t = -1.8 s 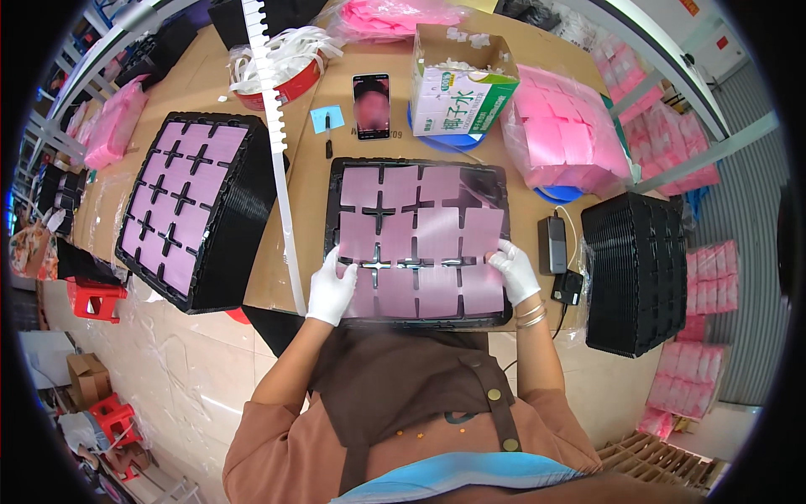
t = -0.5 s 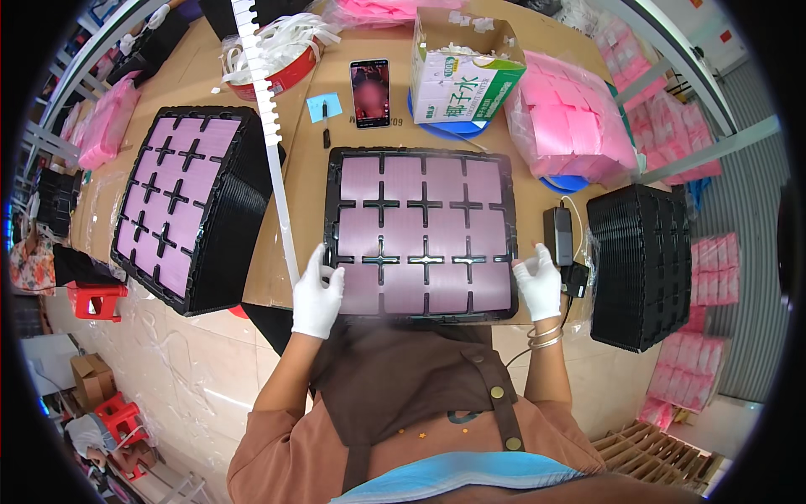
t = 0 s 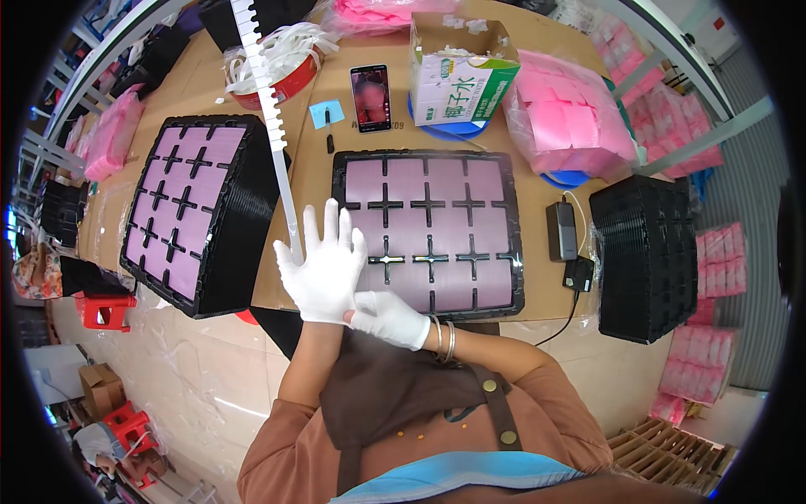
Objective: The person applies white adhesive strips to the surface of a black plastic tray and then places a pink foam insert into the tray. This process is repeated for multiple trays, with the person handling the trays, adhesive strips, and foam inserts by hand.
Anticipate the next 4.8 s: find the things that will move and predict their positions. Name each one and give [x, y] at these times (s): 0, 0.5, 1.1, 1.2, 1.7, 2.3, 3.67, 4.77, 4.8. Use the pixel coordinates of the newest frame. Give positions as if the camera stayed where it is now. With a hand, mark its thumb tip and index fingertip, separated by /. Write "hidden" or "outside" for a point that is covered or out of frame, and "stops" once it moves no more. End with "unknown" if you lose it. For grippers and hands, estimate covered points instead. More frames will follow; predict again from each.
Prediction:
black plastic tray: [427, 233] [427, 233] [427, 233] [427, 233] [427, 233] [426, 236] [184, 209] stops
pink foam insert: [427, 233] [427, 233] [427, 233] [427, 233] [427, 233] [426, 236] [184, 209] stops
long white adhesive strip: [275, 136] [275, 136] [275, 136] [275, 136] [275, 136] [275, 136] [284, 142] [292, 126] [298, 123]
left hand: [277, 240]/[311, 203] [344, 217]/[335, 202] [387, 206]/[379, 180] [379, 225]/[376, 197] [379, 326]/[370, 292] [349, 281]/[332, 268] [217, 232]/[192, 220] [302, 135]/[309, 139] [305, 128]/[313, 133]
right hand: [345, 320]/[351, 323] [465, 208]/[459, 205] [498, 154]/[492, 156] [501, 161]/[494, 165] [490, 260]/[492, 274] [527, 244]/[529, 248] [311, 169]/[310, 169] [323, 158]/[327, 155] [326, 157]/[331, 154]

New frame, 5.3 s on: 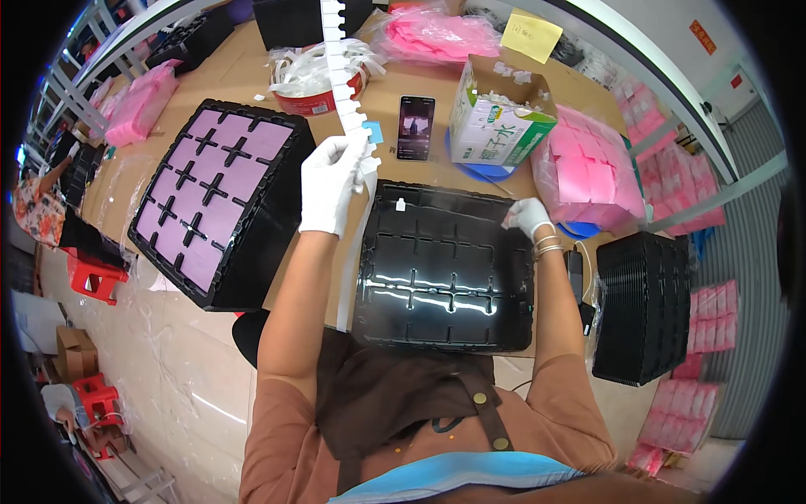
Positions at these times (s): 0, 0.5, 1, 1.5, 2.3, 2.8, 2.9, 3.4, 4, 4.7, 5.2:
long white adhesive strip: [358, 141] [380, 139] [351, 143] [353, 138] [316, 177] stops
small white adhesive tab: [506, 223] [502, 223] [502, 223] [502, 223] [502, 223] [502, 223] [502, 223] [505, 224] [482, 224] hidden hidden
small white adhesive tab: hidden hidden [387, 268] [389, 315] stops
small white adhesive tab: hidden hidden hidden hidden [500, 315] [505, 320] [510, 282] hidden hidden hidden hidden
left hand: [362, 138]/[364, 147] [383, 136]/[387, 144] [347, 116]/[353, 125] [355, 123]/[361, 133] [307, 197]/[320, 195] [365, 304]/[359, 287] [367, 306]/[362, 289] [369, 306]/[365, 292] [371, 305]/[366, 292] [378, 308]/[373, 295] [374, 307]/[365, 291]
right hand: [504, 221]/[509, 219] [400, 161]/[399, 155] [395, 257]/[394, 255] [378, 183]/[385, 169] [505, 304]/[506, 305] [510, 309]/[513, 309] [514, 277]/[515, 277] [510, 220]/[509, 220] [489, 221]/[486, 223] [409, 198]/[410, 198] [409, 274]/[405, 277]

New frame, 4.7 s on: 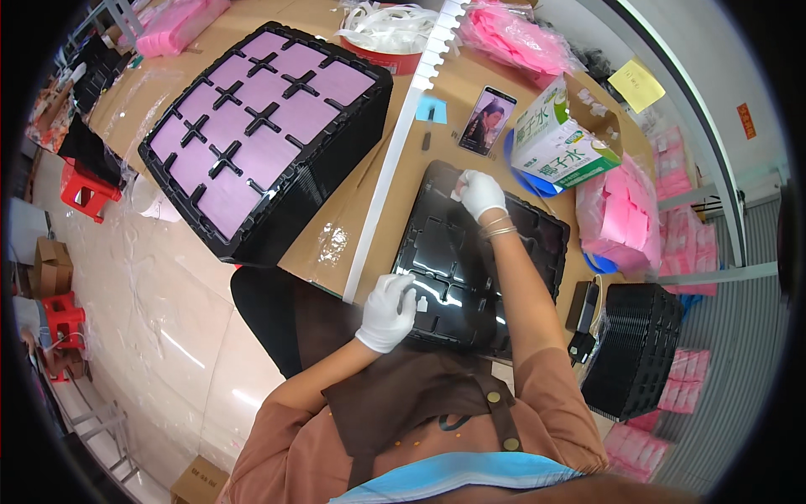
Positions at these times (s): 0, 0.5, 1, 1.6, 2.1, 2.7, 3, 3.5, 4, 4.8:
pink foam insert: hidden hidden hidden hidden hidden hidden [632, 217] [563, 214] [471, 250] [475, 265]
small white adhesive tab: [422, 304] [422, 304] [425, 304] [469, 273] hidden hidden hidden hidden hidden hidden
left hand: [411, 293]/[411, 279] [407, 291]/[405, 273] [404, 289]/[403, 269] [418, 297]/[429, 288] outside/[538, 498] [563, 282]/[565, 294] [585, 247]/[584, 256] [548, 237]/[543, 228] [421, 262]/[411, 234] [401, 293]/[397, 253]
right hand: [462, 188]/[462, 189] [449, 266]/[445, 268] [428, 298]/[428, 295] [480, 263]/[487, 262] [640, 199]/[650, 184] [605, 219]/[610, 220] [640, 228]/[640, 226] [605, 269]/[596, 251] [535, 321]/[532, 316] [538, 334]/[536, 339]

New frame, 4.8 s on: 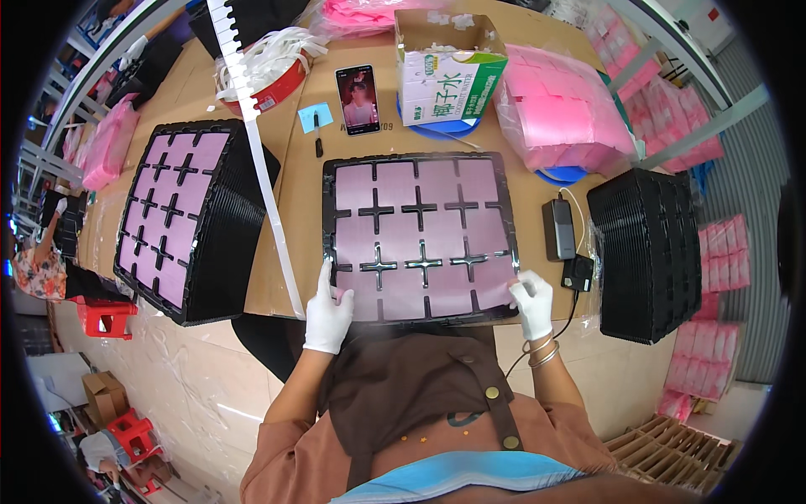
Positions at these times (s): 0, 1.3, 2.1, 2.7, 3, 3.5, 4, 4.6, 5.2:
black plastic tray: [419, 237] [419, 237] [419, 237] [421, 235] [367, 231] [177, 212] [180, 213] [167, 216] [167, 216]
pink foam insert: [419, 237] [420, 238] [420, 238] [421, 235] [367, 231] [177, 212] [180, 213] [167, 216] [167, 216]
long white adhesive strip: [256, 151] [256, 151] [256, 151] [256, 151] [256, 151] [256, 151] [256, 151] [256, 151] [221, 115]
left hand: [348, 295]/[326, 261] [388, 210]/[365, 180] [367, 338]/[364, 307] [341, 292]/[327, 282] [278, 336]/[258, 324] [164, 304]/[153, 297] [168, 296]/[159, 299] [222, 126]/[202, 110] [252, 178]/[260, 185]
right hand: [510, 282]/[510, 288] [481, 162]/[478, 161] [490, 269]/[488, 277] [520, 241]/[518, 241] [534, 239]/[515, 234] [313, 132]/[313, 117] outside outside outside

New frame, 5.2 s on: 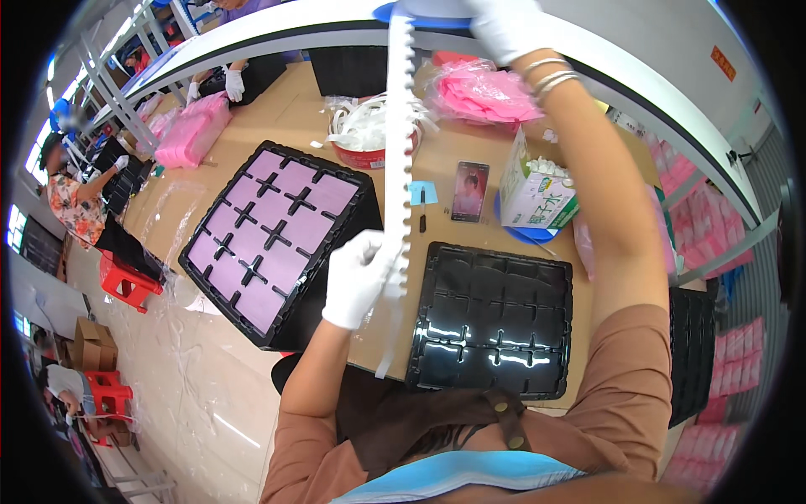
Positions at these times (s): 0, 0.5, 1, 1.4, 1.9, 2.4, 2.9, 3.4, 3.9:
long white adhesive strip: [398, 189] [410, 197] [375, 216] [413, 218] [368, 198] [408, 196] [397, 195] [378, 234] [379, 242]
blue tape reel: [431, 14] [443, 30] [477, 38] [502, 45] [439, 15] [448, 5] [431, 3] hidden hidden
left hand: [397, 248]/[399, 256] [397, 353]/[395, 356] [381, 380]/[381, 381] [393, 389]/[392, 390] [382, 386]/[380, 386] [382, 393]/[379, 394] [385, 392]/[381, 393] [369, 346]/[373, 343] [379, 335]/[383, 329]
right hand: [478, 5]/[472, 2] [491, 11]/[482, 5] [464, 12]/[456, 5] [515, 4]/[517, 0] [499, 8]/[497, 2] outside outside [417, 333]/[413, 324] [410, 352]/[411, 349]

